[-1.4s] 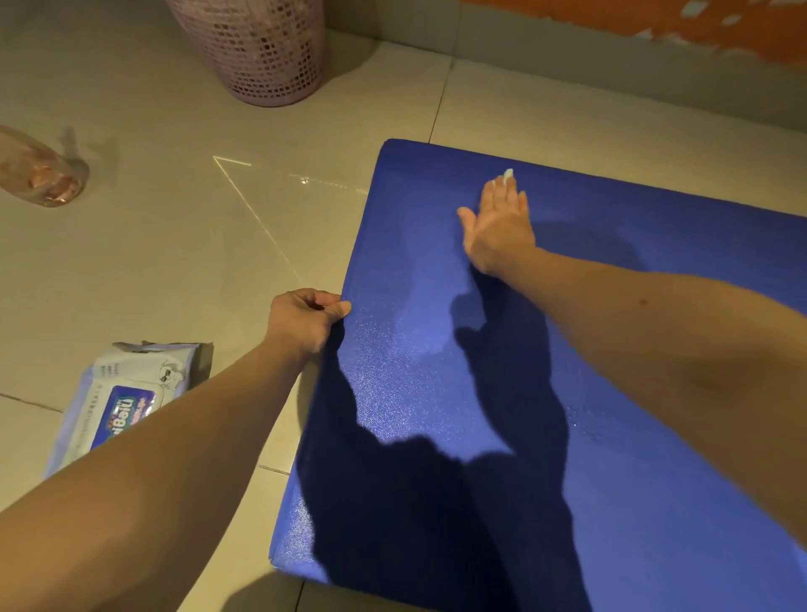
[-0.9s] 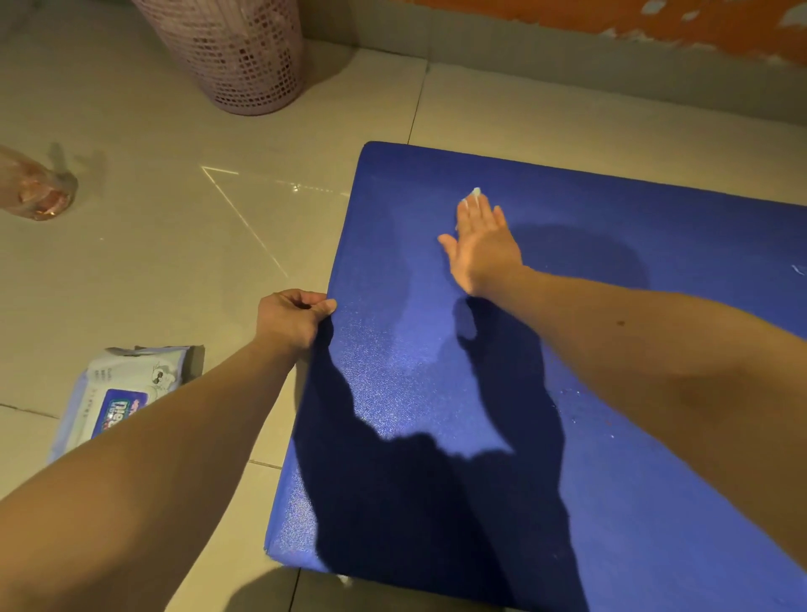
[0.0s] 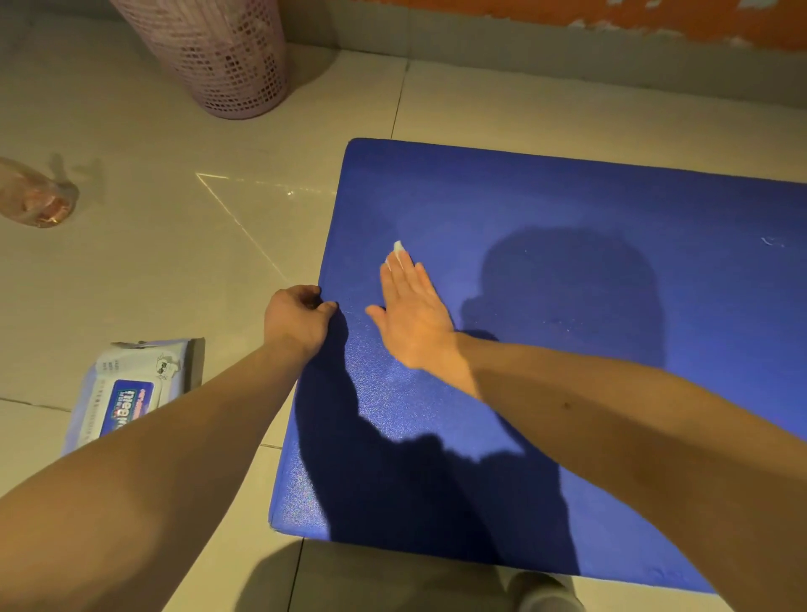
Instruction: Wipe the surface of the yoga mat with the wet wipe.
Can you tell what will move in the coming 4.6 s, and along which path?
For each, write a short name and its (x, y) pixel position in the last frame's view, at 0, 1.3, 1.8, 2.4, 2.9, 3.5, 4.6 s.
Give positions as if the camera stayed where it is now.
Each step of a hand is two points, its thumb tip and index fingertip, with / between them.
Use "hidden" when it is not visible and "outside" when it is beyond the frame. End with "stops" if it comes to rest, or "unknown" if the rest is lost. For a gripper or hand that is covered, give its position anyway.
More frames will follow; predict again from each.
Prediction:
white wet wipe: (397, 251) (411, 295) (409, 330) (418, 348) (475, 350) (488, 378) (447, 474)
left hand: (332, 301)/(318, 293) (362, 343)/(325, 310) (372, 358)/(326, 315) (373, 369)/(335, 328) (383, 421)/(344, 377) (378, 460)/(346, 409) (424, 463)/(417, 436)
right hand: (375, 303)/(397, 260) (403, 346)/(416, 302) (394, 389)/(406, 338) (396, 408)/(417, 356) (437, 401)/(469, 357) (451, 429)/(484, 383) (456, 475)/(444, 447)

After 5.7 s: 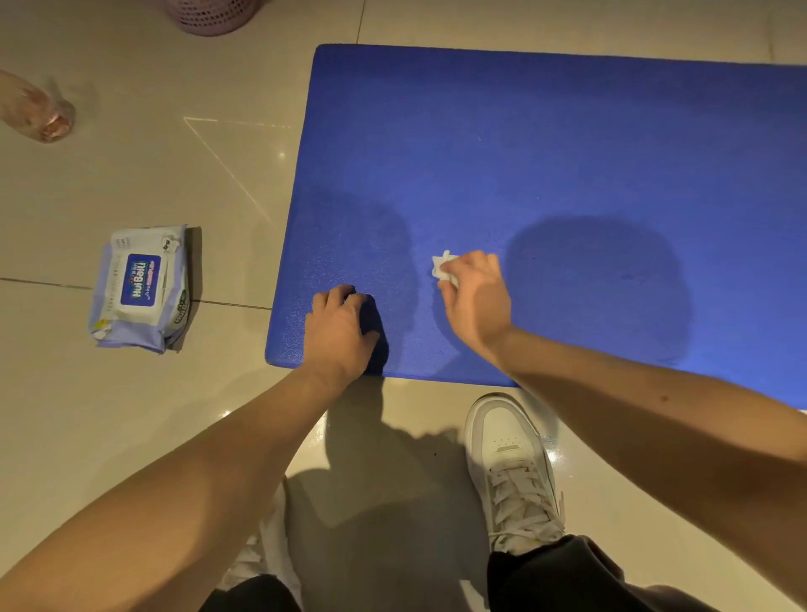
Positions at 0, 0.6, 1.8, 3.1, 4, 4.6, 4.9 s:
white wet wipe: (444, 268) (463, 254) (427, 330) (445, 323) (456, 274) (490, 245) (466, 232)
left hand: (373, 330)/(362, 295) (369, 339)/(343, 291) (360, 341)/(340, 288) (379, 341)/(358, 297) (384, 316)/(362, 278) (393, 303)/(372, 259) (388, 273)/(370, 234)
right hand: (446, 278)/(442, 275) (441, 301)/(457, 260) (437, 386)/(438, 337) (430, 378)/(439, 334) (418, 321)/(447, 286) (444, 285)/(472, 250) (441, 277)/(454, 238)

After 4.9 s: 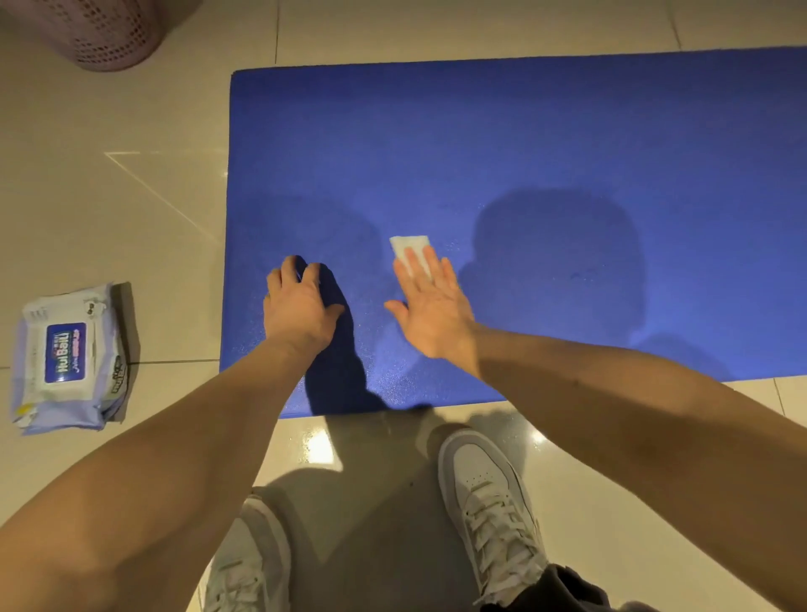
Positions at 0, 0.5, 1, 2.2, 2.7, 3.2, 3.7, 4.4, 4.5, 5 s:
white wet wipe: (411, 254) (366, 241) (345, 219) (334, 172) (376, 143) (404, 118) (410, 107) (409, 81) (363, 82) (397, 66)
left hand: (338, 306)/(314, 268) (335, 300)/(314, 263) (331, 286)/(291, 239) (310, 240)/(283, 212) (311, 238)/(283, 206) (323, 206)/(299, 184) (328, 201)/(301, 175) (330, 196)/(303, 167) stops
right hand: (392, 302)/(401, 260) (354, 290)/(357, 247) (333, 267)/(348, 220) (321, 222)/(337, 183) (341, 184)/(373, 152) (375, 149)/(406, 111) (393, 141)/(409, 108) (378, 111)/(409, 83) (339, 116)/(364, 76) (367, 95)/(393, 69)

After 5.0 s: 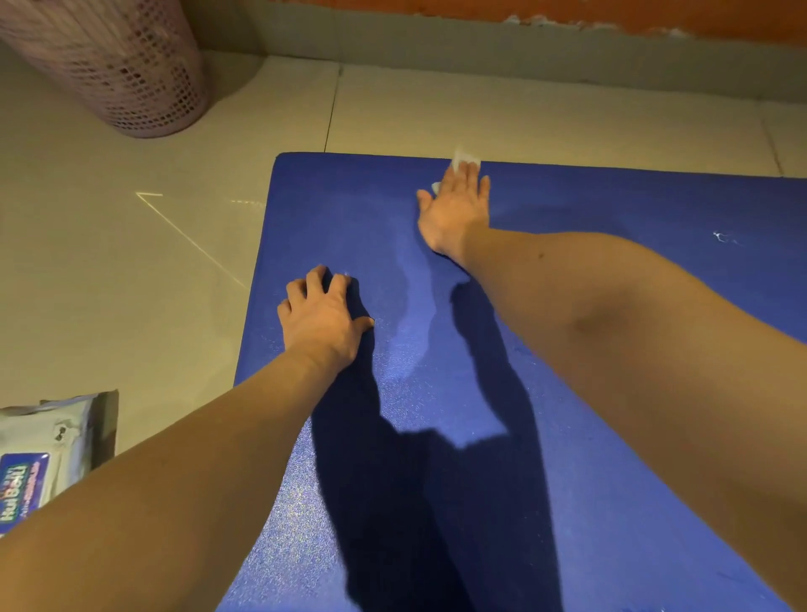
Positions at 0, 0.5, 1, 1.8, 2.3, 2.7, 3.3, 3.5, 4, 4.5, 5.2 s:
white wet wipe: (463, 168) (484, 159) (479, 167) (530, 175) (545, 198) (491, 227) (497, 259) (566, 256) (550, 279) (494, 318) (543, 336)
left hand: (372, 313)/(344, 273) (370, 313)/(342, 272) (370, 313)/(342, 272) (384, 320)/(363, 281) (399, 334)/(383, 291) (403, 354)/(389, 304) (414, 383)/(395, 329) (411, 392)/(392, 337) (418, 401)/(399, 346) (434, 407)/(418, 352) (448, 428)/(434, 372)
right hand: (425, 195)/(457, 169) (460, 186)/(488, 158) (463, 197)/(486, 165) (501, 206)/(535, 179) (522, 229)/(550, 197) (476, 267)/(490, 227) (482, 302)/(497, 260) (530, 289)/(565, 259) (525, 320)/(549, 278) (478, 367)/(493, 320) (521, 383)/(544, 333)

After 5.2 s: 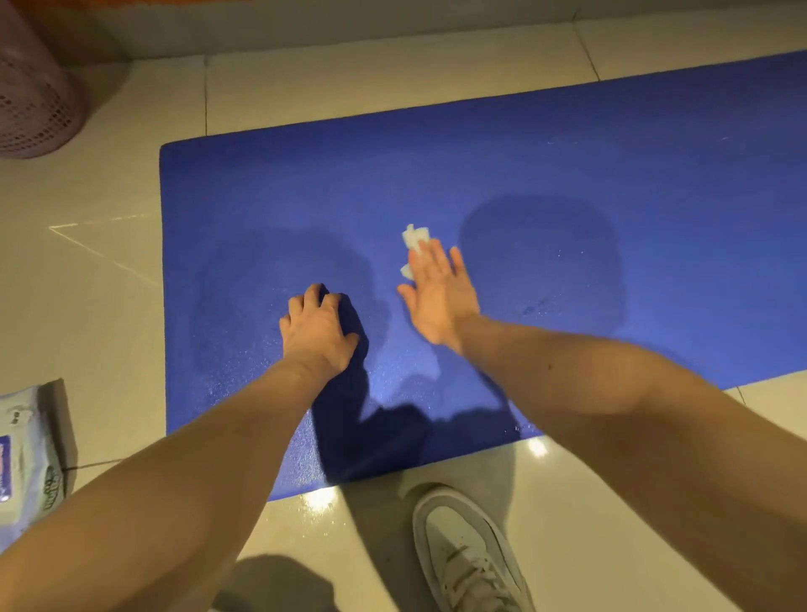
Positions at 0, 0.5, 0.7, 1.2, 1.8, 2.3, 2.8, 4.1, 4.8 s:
white wet wipe: (415, 242) (387, 272) (455, 252) (457, 260) (456, 288) (390, 343) (402, 352) (414, 393) (427, 410)
left hand: (353, 333)/(335, 293) (356, 336)/(335, 295) (356, 342)/(335, 299) (357, 353)/(335, 309) (349, 388)/(329, 339) (349, 398)/(329, 351) (347, 414)/(327, 366) (353, 440)/(332, 394) (364, 442)/(341, 397)
right hand: (407, 285)/(416, 241) (383, 315)/(387, 269) (434, 290)/(458, 258) (442, 301)/(457, 263) (445, 335)/(456, 293) (388, 396)/(393, 345) (392, 412)/(402, 360) (411, 456)/(415, 400) (439, 471)/(432, 420)

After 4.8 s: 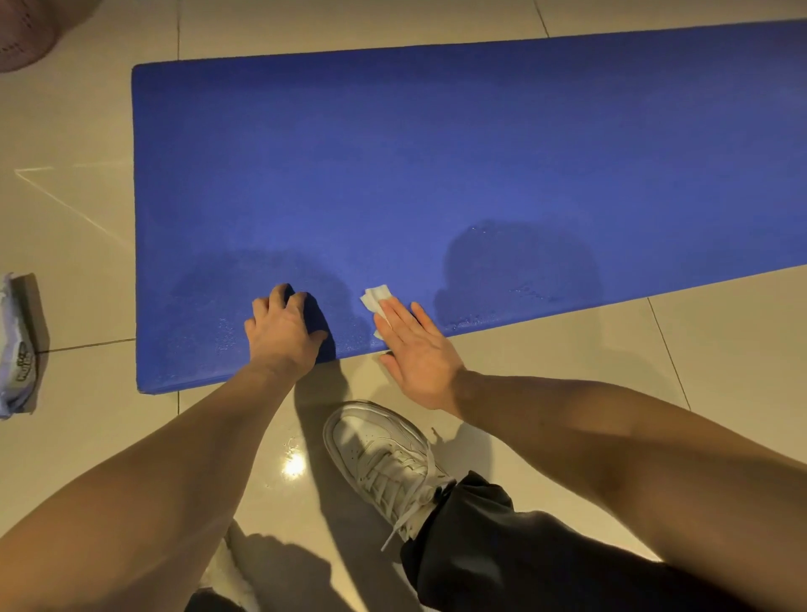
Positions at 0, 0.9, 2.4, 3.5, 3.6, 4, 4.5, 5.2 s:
white wet wipe: (377, 302) (425, 274) (398, 255) (354, 291) (361, 289) (391, 277) (394, 211) (470, 266)
left hand: (321, 331)/(301, 293) (332, 326)/(313, 288) (330, 304)/(310, 270) (315, 268)/(326, 278) (331, 264)/(333, 266) (378, 275)/(387, 268) (401, 196)/(386, 203) (449, 260)/(443, 252)
right hand: (385, 351)/(382, 314) (431, 321)/(431, 286) (400, 279)/(396, 244) (385, 303)/(372, 280) (392, 300)/(374, 276) (410, 267)/(403, 262) (431, 225)/(416, 195) (485, 254)/(486, 257)

